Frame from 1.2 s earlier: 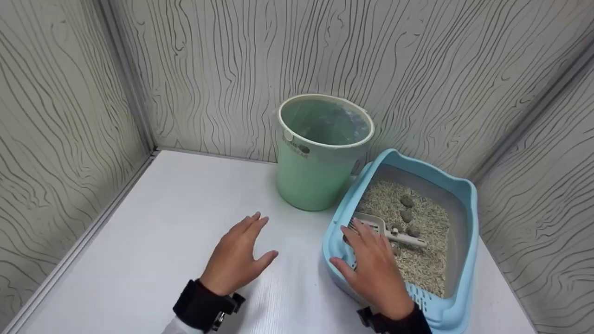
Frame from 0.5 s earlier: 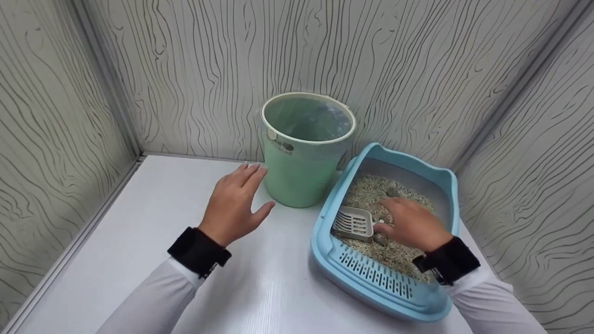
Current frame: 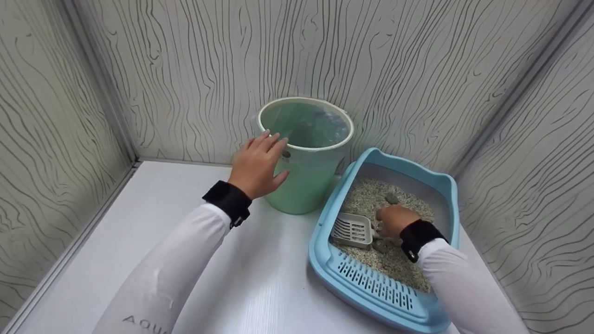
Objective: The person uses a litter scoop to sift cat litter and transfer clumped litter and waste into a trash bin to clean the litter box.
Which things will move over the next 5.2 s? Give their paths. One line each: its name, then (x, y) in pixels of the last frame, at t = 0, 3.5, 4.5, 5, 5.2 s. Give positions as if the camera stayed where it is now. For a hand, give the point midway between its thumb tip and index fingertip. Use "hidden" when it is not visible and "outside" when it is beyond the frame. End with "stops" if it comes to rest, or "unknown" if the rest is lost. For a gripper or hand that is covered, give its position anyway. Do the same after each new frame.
white slotted litter scoop: (360, 231) (402, 209) (407, 186) (398, 186) (391, 189)
green trash bin: (304, 156) (297, 167) stops
gray litter clump: hidden (404, 205) (400, 188) (394, 192) (391, 193)
left hand: (294, 163) (304, 179) stops
right hand: (384, 237) (414, 230) (423, 219) (416, 219) (413, 221)

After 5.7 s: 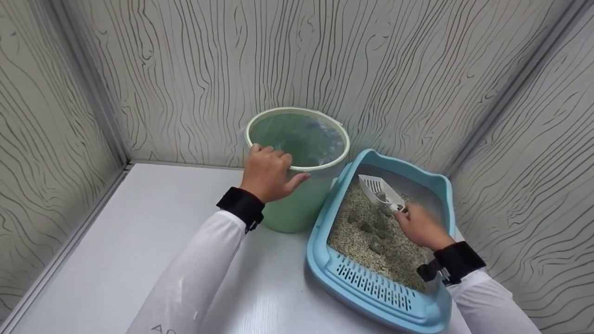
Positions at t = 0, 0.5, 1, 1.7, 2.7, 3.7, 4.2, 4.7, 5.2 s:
white slotted litter scoop: (382, 194) (390, 192) (389, 194) (390, 191) (408, 153) (310, 131) (319, 131) (368, 135) (411, 166)
gray litter clump: (381, 197) (384, 199) (378, 195) (380, 195) (396, 156) hidden hidden hidden hidden
right hand: (404, 223) (409, 219) (408, 221) (409, 217) (429, 179) (341, 152) (348, 152) (392, 166) (436, 194)

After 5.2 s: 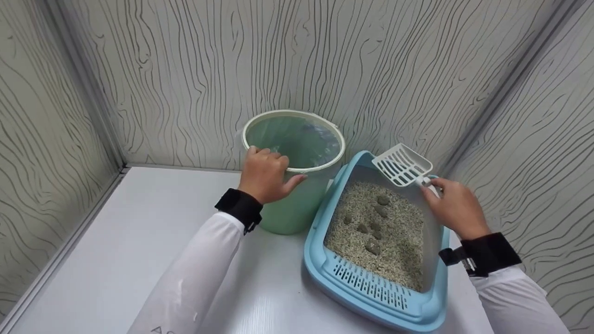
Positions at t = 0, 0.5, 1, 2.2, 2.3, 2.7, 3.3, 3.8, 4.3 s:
white slotted litter scoop: (406, 167) (403, 209) (405, 216) (389, 208) (386, 203) (388, 198) (399, 186) (397, 180) (392, 188)
gray litter clump: (382, 199) (382, 199) (382, 199) (382, 195) (384, 195) (384, 195) (390, 182) (387, 174) (386, 182)
right hand: (430, 194) (431, 225) (432, 225) (405, 218) (402, 221) (402, 224) (416, 216) (418, 213) (415, 220)

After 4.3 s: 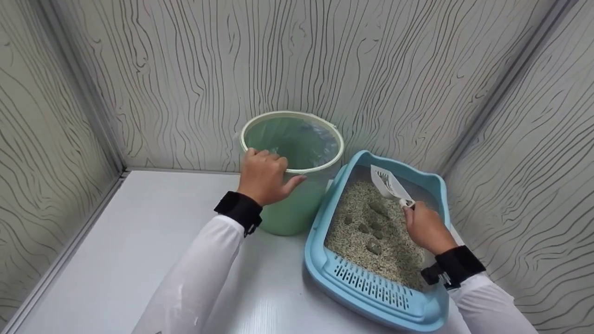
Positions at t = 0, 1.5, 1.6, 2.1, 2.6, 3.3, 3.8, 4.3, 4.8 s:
white slotted litter scoop: (392, 187) (387, 193) (388, 194) (386, 195) (388, 185) (365, 133) (322, 132) (310, 133) (311, 140)
gray litter clump: (385, 182) (378, 191) (379, 191) (373, 196) (375, 185) (350, 136) (312, 139) hidden hidden
right hand: (415, 219) (410, 223) (411, 224) (409, 224) (413, 212) (390, 164) (350, 157) (343, 159) (342, 163)

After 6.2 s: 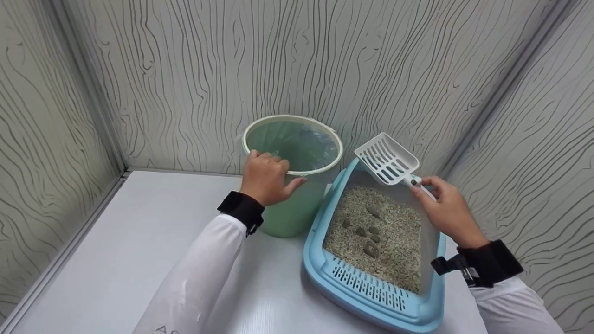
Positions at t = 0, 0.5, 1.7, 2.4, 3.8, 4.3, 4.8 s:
white slotted litter scoop: (390, 161) (408, 183) (383, 224) (378, 221) (375, 210) hidden hidden
right hand: (419, 195) (435, 209) (412, 237) (408, 235) (393, 228) unknown

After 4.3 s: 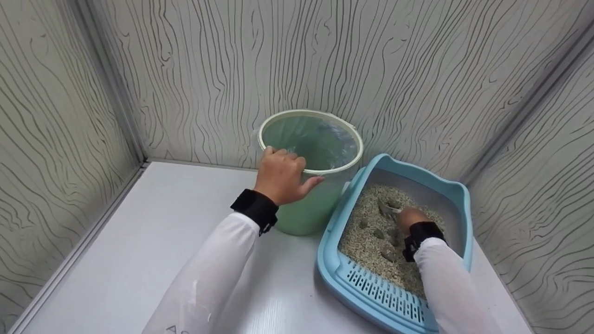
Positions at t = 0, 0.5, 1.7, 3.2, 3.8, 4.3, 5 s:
white slotted litter scoop: hidden hidden (414, 197) (412, 201) (410, 201) (407, 203) (412, 167)
gray litter clump: hidden hidden (415, 195) (415, 196) (413, 196) (409, 201) (415, 165)

